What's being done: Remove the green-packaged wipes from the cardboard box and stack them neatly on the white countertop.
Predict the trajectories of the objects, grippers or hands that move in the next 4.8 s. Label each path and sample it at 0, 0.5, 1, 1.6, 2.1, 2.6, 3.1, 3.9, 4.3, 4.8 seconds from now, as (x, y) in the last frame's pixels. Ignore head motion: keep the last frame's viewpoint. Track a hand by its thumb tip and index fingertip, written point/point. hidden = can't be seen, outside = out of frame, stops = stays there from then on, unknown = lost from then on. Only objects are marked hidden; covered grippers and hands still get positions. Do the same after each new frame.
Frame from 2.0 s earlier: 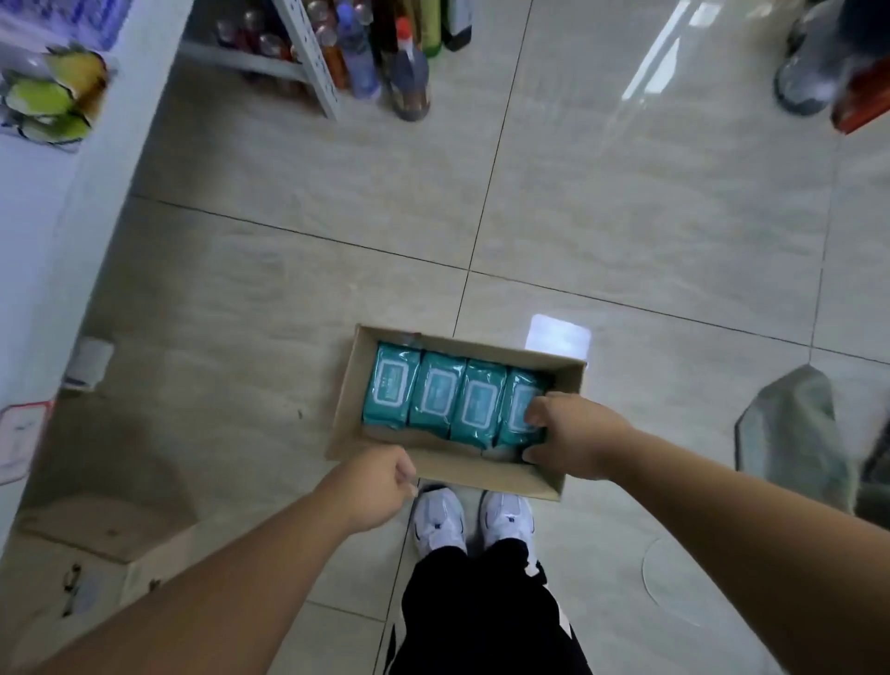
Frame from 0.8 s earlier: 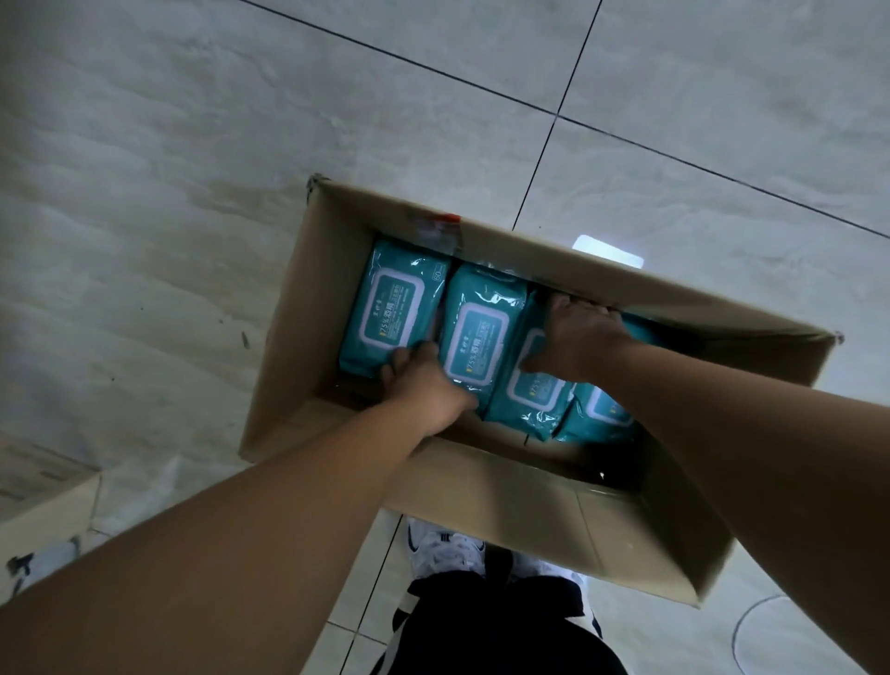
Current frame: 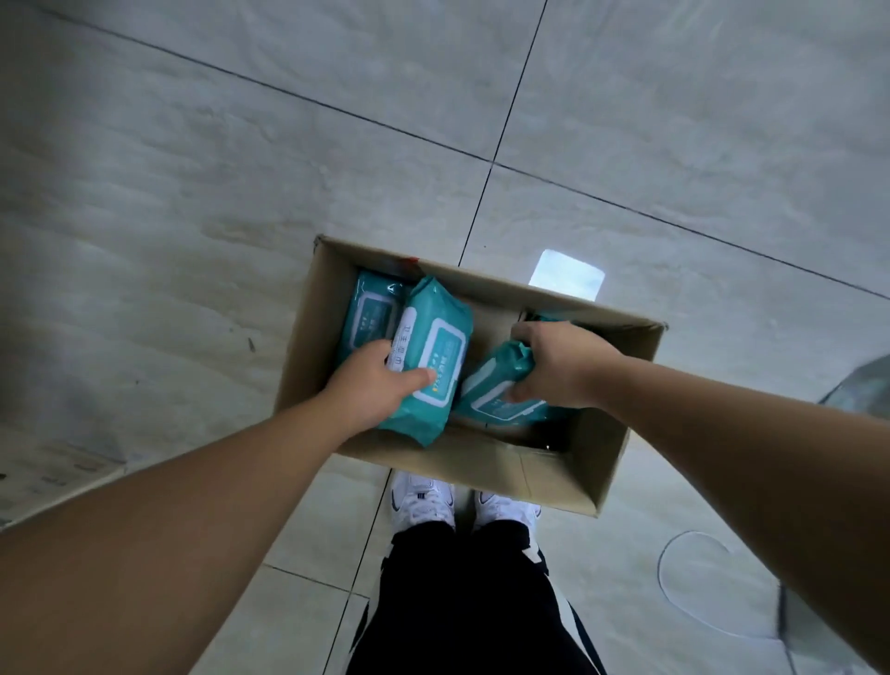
green wipes pack: (428, 360) (320, 167) hidden hidden hidden hidden hidden hidden hidden hidden
green wipes pack: (501, 385) (679, 439) hidden hidden hidden hidden hidden hidden hidden hidden
left hand: (433, 374)/(419, 361) (238, 204)/(238, 189) unknown
right hand: (507, 400)/(511, 361) outside/(889, 331) unknown

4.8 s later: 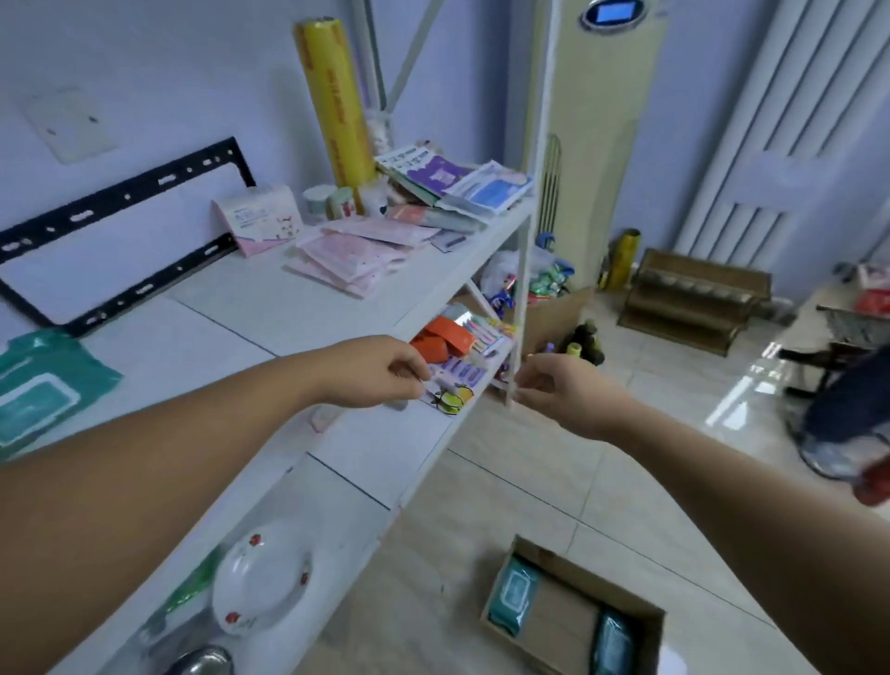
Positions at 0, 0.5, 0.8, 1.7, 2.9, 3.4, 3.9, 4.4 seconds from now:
green wipes pack: (515, 596) (515, 596) (515, 596) (524, 582) (572, 599) (585, 591) (564, 586) (579, 533)
green wipes pack: (612, 644) (612, 644) (612, 644) (606, 639) (604, 667) (599, 663) (593, 637) (632, 595)
left hand: (425, 391)/(431, 382) (593, 521)/(587, 521) (557, 566)/(553, 566) (534, 604)/(520, 597) (573, 598)/(570, 602) (597, 592)/(590, 598) (569, 584)/(560, 586) (576, 534)/(571, 524)
right hand: (513, 396)/(519, 392) (699, 563)/(699, 552) (665, 602)/(674, 600) (603, 644)/(612, 617) (599, 666)/(606, 646) (600, 666)/(602, 647) (599, 643)/(601, 629) (648, 600)/(646, 586)

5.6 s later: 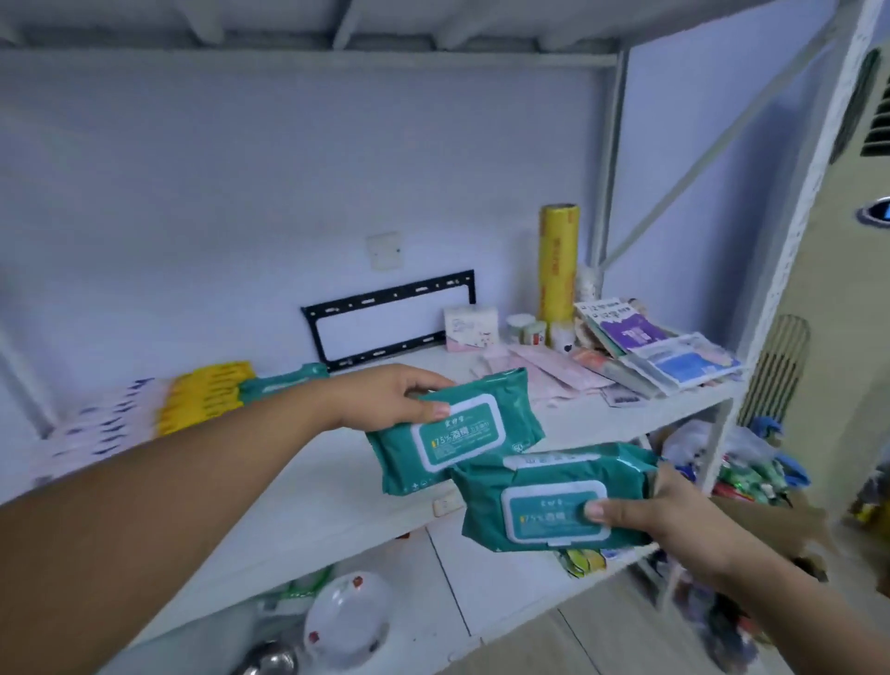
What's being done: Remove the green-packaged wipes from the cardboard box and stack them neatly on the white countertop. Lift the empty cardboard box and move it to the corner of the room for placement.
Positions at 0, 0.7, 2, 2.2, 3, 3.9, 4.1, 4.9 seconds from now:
green wipes pack: (456, 433) (260, 426) (304, 404) (303, 403) (297, 399) (271, 403) (271, 403) hidden
green wipes pack: (553, 498) (249, 453) (297, 413) (292, 413) (288, 418) (277, 417) (277, 417) hidden
left hand: (453, 407)/(464, 392) (252, 410)/(263, 389) (294, 406)/(305, 396) (290, 406)/(304, 392) (284, 400)/(291, 396) (313, 463)/(321, 458) (355, 475)/(362, 469) (646, 645)/(641, 636)
right hand: (581, 512)/(572, 474) (317, 472)/(314, 442) (326, 440)/(328, 416) (317, 437)/(323, 411) (323, 428)/(339, 416) (410, 472)/(426, 467) (462, 499)/(476, 502) outside

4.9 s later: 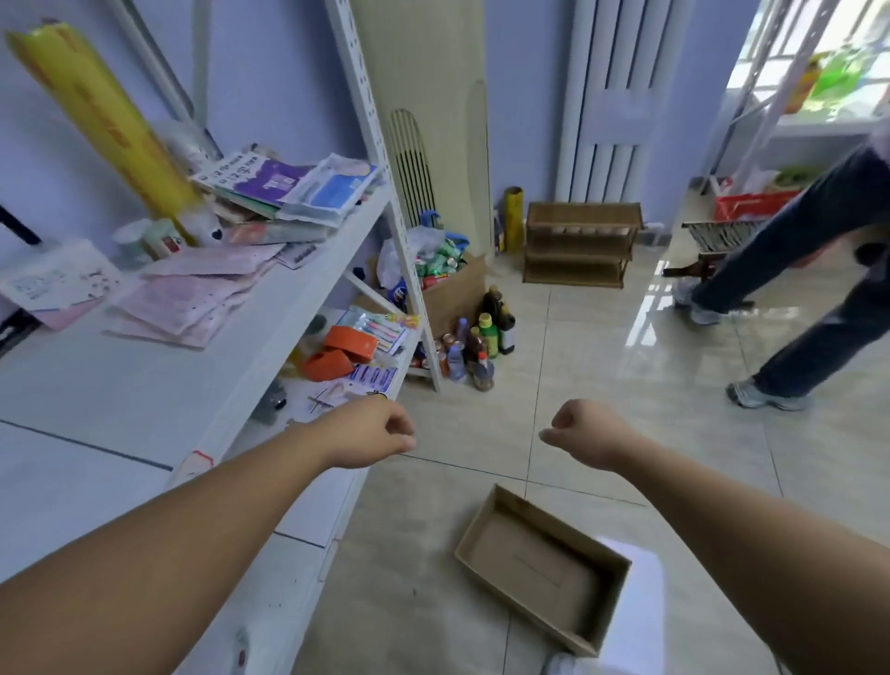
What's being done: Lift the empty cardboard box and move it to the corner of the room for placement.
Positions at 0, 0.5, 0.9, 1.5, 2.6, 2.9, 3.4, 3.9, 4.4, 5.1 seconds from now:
open cardboard box: (542, 568) (542, 568) (542, 568) (542, 568) (548, 542) (559, 510) (576, 418) (594, 305) (617, 242) (638, 235)
left hand: (416, 442)/(412, 438) (465, 441)/(448, 446) (467, 473)/(450, 468) (478, 537)/(464, 530) (469, 519)/(467, 525) (472, 486)/(469, 492) (471, 403)/(474, 409) (466, 286)/(460, 293) (466, 210)/(464, 223) (482, 220)/(497, 197)
right hand: (538, 432)/(561, 438) (609, 498)/(642, 502) (635, 561)/(660, 570) (597, 600)/(617, 615) (624, 608)/(620, 613) (644, 573)/(641, 578) (687, 472)/(686, 476) (749, 337)/(750, 349) (795, 286)/(777, 271) (816, 277)/(811, 240)

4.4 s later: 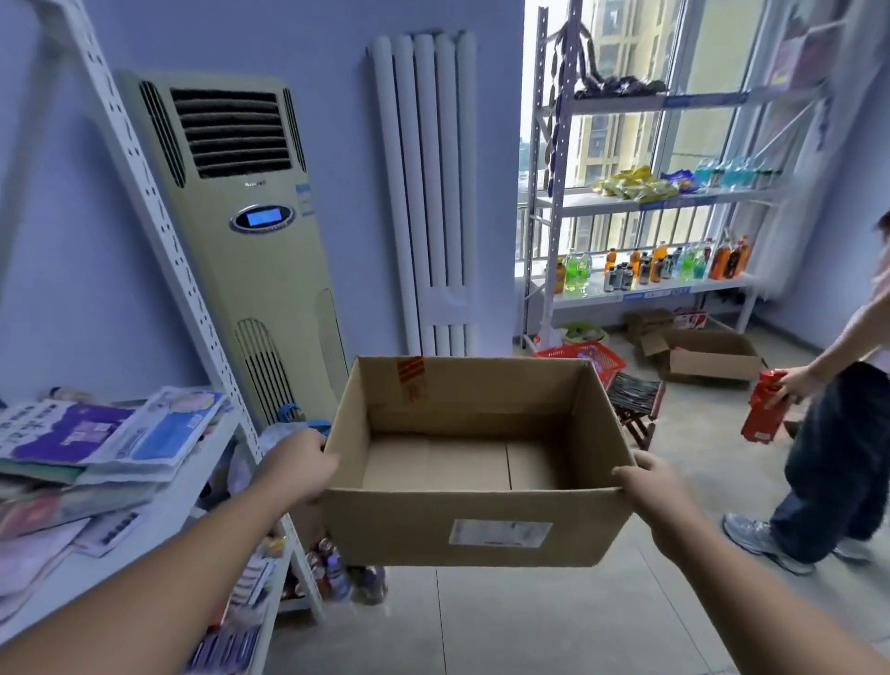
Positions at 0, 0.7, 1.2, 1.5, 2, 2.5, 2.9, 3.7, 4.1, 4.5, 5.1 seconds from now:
open cardboard box: (477, 462) (492, 449) (476, 405) (477, 386) (495, 356) (473, 336) (461, 321) (460, 315) (456, 312) (453, 333) (449, 353)
left hand: (330, 458)/(330, 468) (349, 463)/(360, 432) (356, 419)/(364, 399) (378, 406)/(372, 378) (403, 368)/(403, 352) (394, 346)/(392, 337) (391, 324)/(388, 318) (409, 328)/(398, 321) (409, 320)/(404, 313) (406, 342)/(400, 338) (407, 371)/(403, 365)
right hand: (617, 480)/(601, 468) (627, 465)/(612, 432) (591, 404)/(581, 379) (586, 388)/(578, 366) (586, 351)/(578, 333) (549, 325)/(542, 310) (528, 314)/(524, 301) (512, 303)/(506, 297) (504, 305)/(501, 301) (496, 326)/(491, 322) (491, 350)/(482, 339)

